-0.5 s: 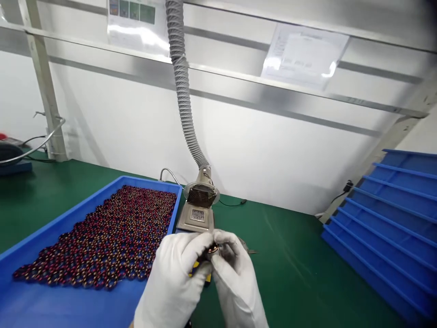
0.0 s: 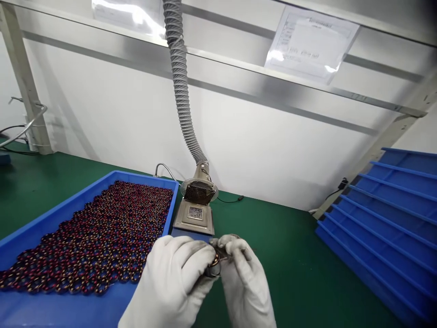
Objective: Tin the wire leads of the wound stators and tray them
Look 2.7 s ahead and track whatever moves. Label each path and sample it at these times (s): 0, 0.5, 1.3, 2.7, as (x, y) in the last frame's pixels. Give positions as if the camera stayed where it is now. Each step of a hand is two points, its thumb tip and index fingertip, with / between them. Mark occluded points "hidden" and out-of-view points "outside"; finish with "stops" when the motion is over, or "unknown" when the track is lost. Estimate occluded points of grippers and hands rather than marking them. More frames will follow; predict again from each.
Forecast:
black stator with copper windings: (214, 261) (204, 259) (197, 253) (199, 257)
left hand: (210, 267)/(215, 254) (201, 262)/(209, 246) (199, 258)/(198, 240) (183, 260)/(185, 263)
right hand: (233, 251)/(227, 255) (208, 256)/(205, 242) (202, 258)/(201, 245) (204, 264)/(208, 250)

